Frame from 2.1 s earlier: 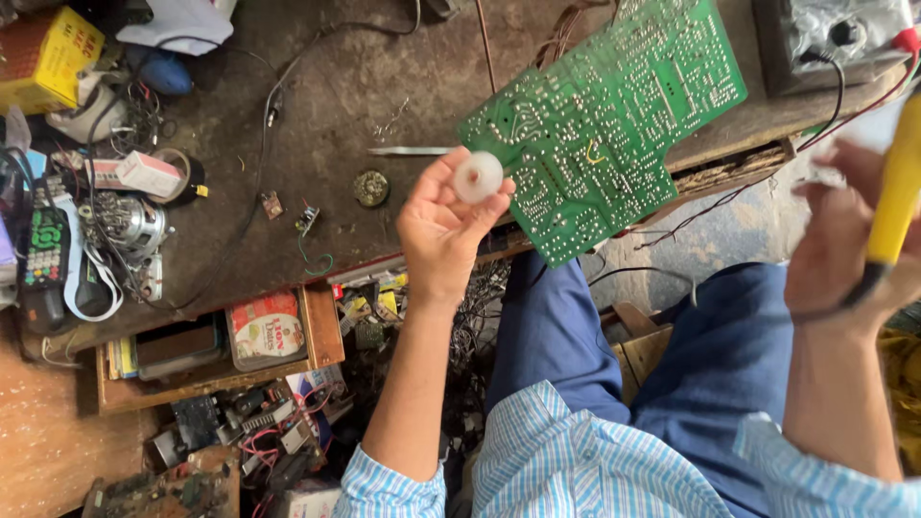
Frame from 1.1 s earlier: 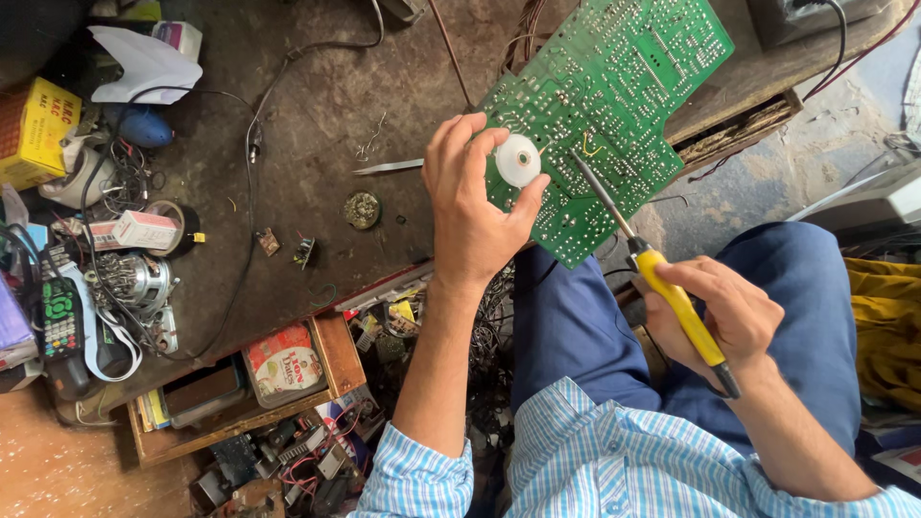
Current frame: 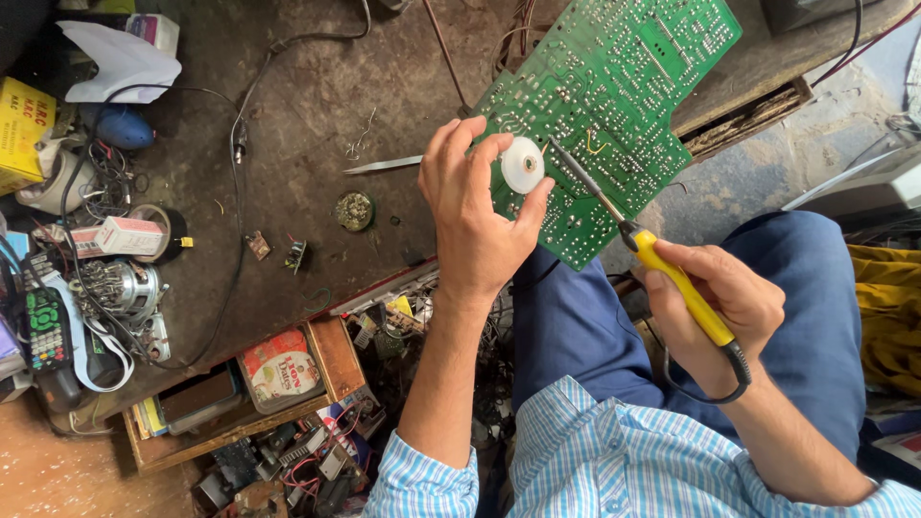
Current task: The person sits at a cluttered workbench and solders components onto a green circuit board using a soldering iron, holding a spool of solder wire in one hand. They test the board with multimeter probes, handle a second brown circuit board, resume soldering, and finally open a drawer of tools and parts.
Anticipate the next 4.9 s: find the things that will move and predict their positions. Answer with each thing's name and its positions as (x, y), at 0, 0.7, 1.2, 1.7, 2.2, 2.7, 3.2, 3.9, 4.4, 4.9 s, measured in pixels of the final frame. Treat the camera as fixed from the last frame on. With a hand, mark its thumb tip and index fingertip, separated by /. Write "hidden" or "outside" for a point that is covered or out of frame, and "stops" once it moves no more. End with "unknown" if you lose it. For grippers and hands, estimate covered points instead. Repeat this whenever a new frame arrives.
white solder wire spool: (522, 164) (526, 164) (524, 163) (521, 161) (522, 161) (508, 158) (358, 415) (522, 166) (530, 165) (529, 165)
yellow soldering iron: (651, 253) (655, 254) (660, 247) (660, 243) (659, 243) (707, 248) (806, 278) (724, 285) (670, 258) (659, 248)
left hand: (549, 184)/(508, 140) (552, 186)/(508, 140) (551, 184)/(506, 136) (549, 182)/(504, 134) (548, 182)/(503, 135) (525, 181)/(486, 134) (373, 439)/(360, 416) (547, 187)/(505, 146) (558, 183)/(512, 144) (557, 182)/(512, 144)
right hand: (657, 266)/(664, 244) (657, 271)/(666, 245) (668, 260)/(675, 236) (669, 261)/(674, 237) (668, 259)/(675, 236) (724, 264)/(723, 237) (838, 301)/(831, 281) (728, 298)/(752, 273) (676, 274)/(691, 252) (665, 263)/(677, 242)

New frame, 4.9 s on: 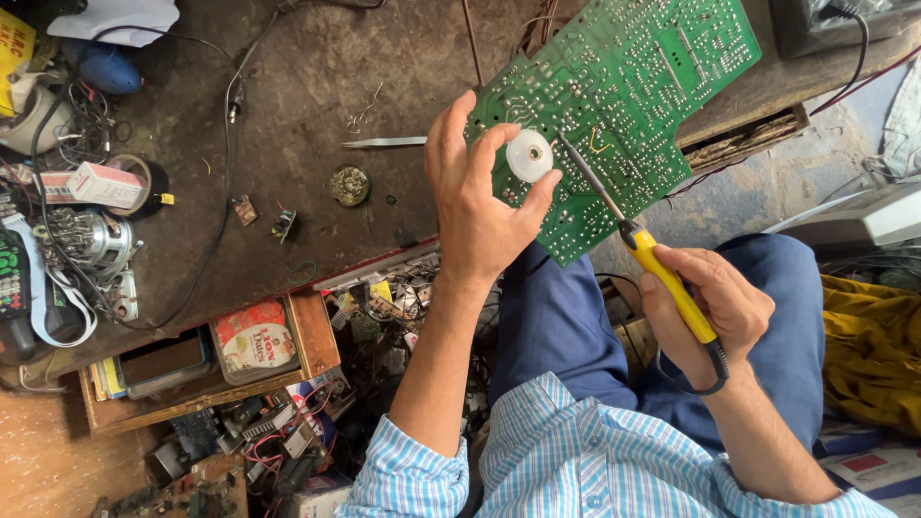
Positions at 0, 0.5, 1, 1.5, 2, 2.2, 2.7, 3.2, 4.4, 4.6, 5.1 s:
white solder wire spool: (530, 155) (531, 156) (529, 160) (532, 157) (532, 156) (531, 157) (529, 155) (534, 158) (313, 269) (275, 170) (277, 170)
yellow soldering iron: (646, 252) (643, 253) (641, 254) (644, 251) (642, 248) (644, 249) (640, 248) (650, 252) hidden hidden (670, 218)
small black electronic component: (390, 199) (390, 199) (390, 199) (390, 199) (390, 199) (390, 199) (390, 199) (390, 199) (390, 199) (390, 199) (451, 218)
left hand: (555, 176)/(516, 132) (557, 178)/(515, 133) (553, 183)/(516, 137) (558, 181)/(517, 133) (556, 180)/(516, 133) (556, 180)/(516, 135) (554, 177)/(514, 132) (560, 182)/(521, 138) (339, 296)/(306, 270) (298, 176)/(251, 161) (416, 182)/(400, 181)

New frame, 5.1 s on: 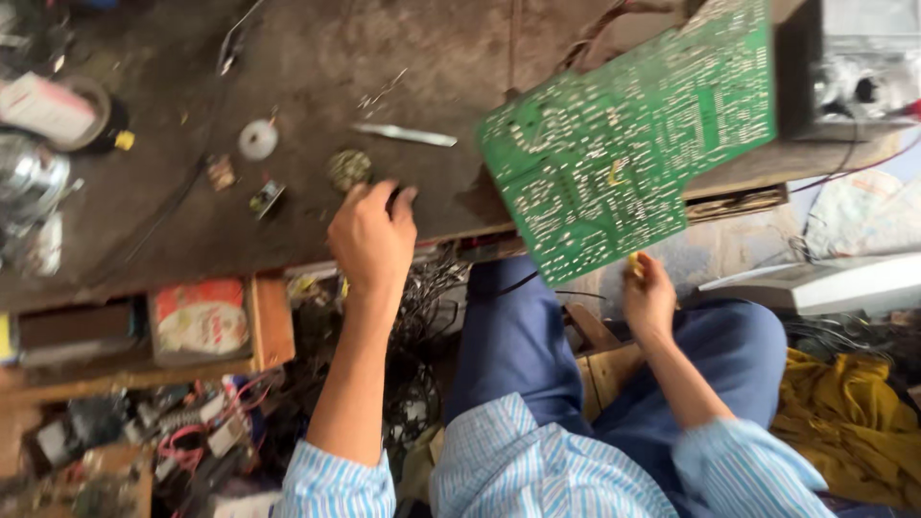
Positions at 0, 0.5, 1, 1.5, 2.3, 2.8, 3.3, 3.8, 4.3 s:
large green and brown circuit board: (630, 147) (630, 147) (630, 147) (630, 147) (610, 161) (612, 162) (611, 162) (615, 161) (620, 161)
small black electronic component: (453, 234) (523, 270) (600, 310) (615, 318) (611, 183) (612, 184) (613, 184) hidden hidden
left hand: (409, 186)/(392, 181) (394, 190)/(377, 194) (580, 278)/(580, 268) (566, 289)/(566, 274) (518, 232)/(483, 172) (532, 243)/(497, 182) (534, 243)/(501, 183) (541, 244)/(508, 183) (542, 242)/(511, 181)
right hand: (626, 263)/(630, 247) (581, 227)/(581, 216) (659, 322)/(653, 306) (619, 320)/(614, 301) (612, 189)/(620, 175) (616, 192)/(622, 177) (617, 193)/(621, 176) (620, 190)/(620, 174) (628, 192)/(631, 179)

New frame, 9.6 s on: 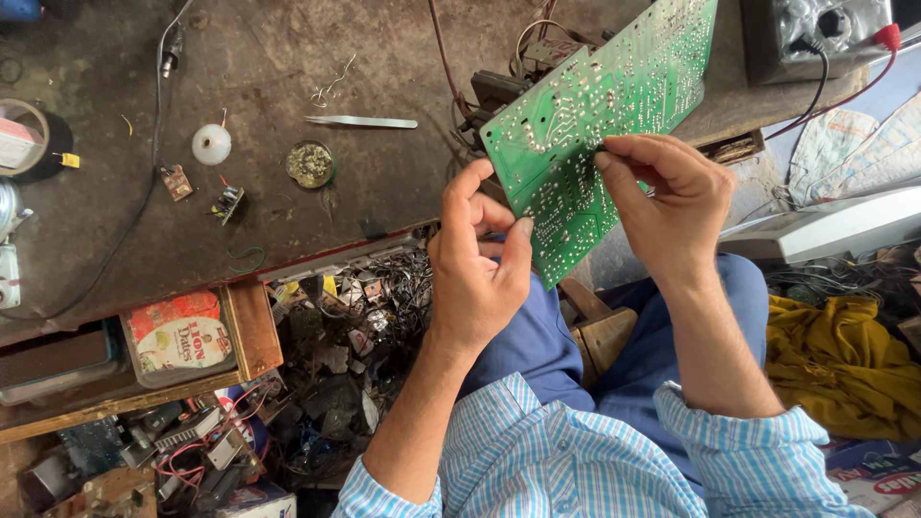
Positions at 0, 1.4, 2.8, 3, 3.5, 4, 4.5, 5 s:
large green and brown circuit board: (597, 127) (599, 125) (663, 164) (673, 160) (567, 98) (396, 118) (397, 105) (427, 102)
small black electronic component: hidden hidden (838, 267) (841, 310) hidden hidden hidden hidden
left hand: (525, 222)/(485, 157) (529, 226)/(491, 165) (480, 213)/(455, 147) (504, 207)/(467, 139) (591, 173)/(514, 42) (256, 130)/(215, 18) (233, 81)/outside (339, 111)/(256, 7)
right hand: (606, 155)/(610, 140) (606, 160)/(604, 144) (834, 272)/(841, 255) (838, 312)/(852, 299) (549, 367)/(553, 355) (555, 348)/(547, 336) (581, 279)/(570, 261) (558, 263)/(546, 247)

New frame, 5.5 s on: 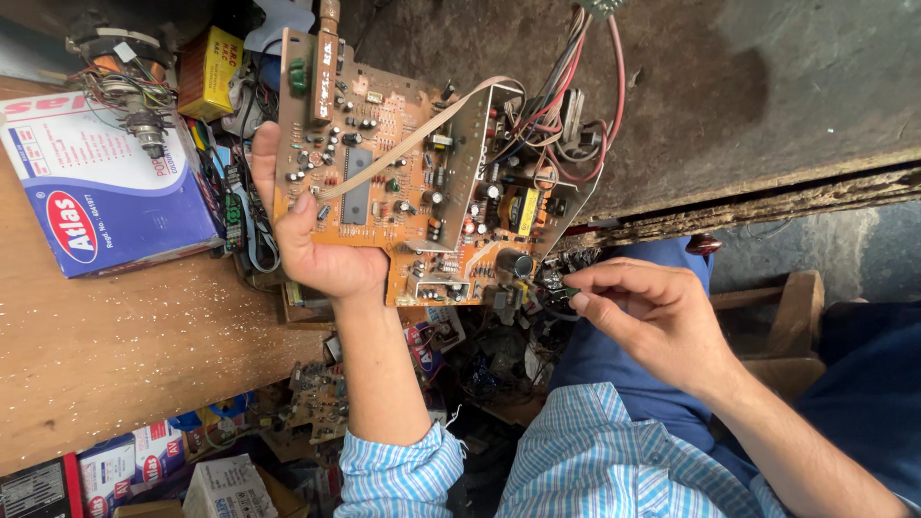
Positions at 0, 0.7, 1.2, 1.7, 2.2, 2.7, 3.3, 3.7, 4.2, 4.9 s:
large green and brown circuit board: (424, 165) (425, 175) (420, 167) (425, 172) (416, 191) (407, 205) stops
small black electronic component: (570, 292) (562, 305) (566, 317) (563, 308) (571, 245) (508, 205) hidden hidden hidden hidden
left hand: (306, 204)/(267, 127) (309, 211)/(267, 135) (303, 193)/(271, 121) (306, 209)/(265, 133) (313, 232)/(272, 154) (314, 234)/(274, 159) (316, 229)/(277, 159) stops
right hand: (584, 306)/(572, 286) (573, 320)/(562, 300) (579, 326)/(570, 314) (578, 318)/(570, 307) (581, 255)/(578, 240) (524, 208)/(550, 193) (505, 182)/(515, 155) (501, 182)/(518, 158) (507, 182)/(514, 155) (504, 180)/(510, 157)

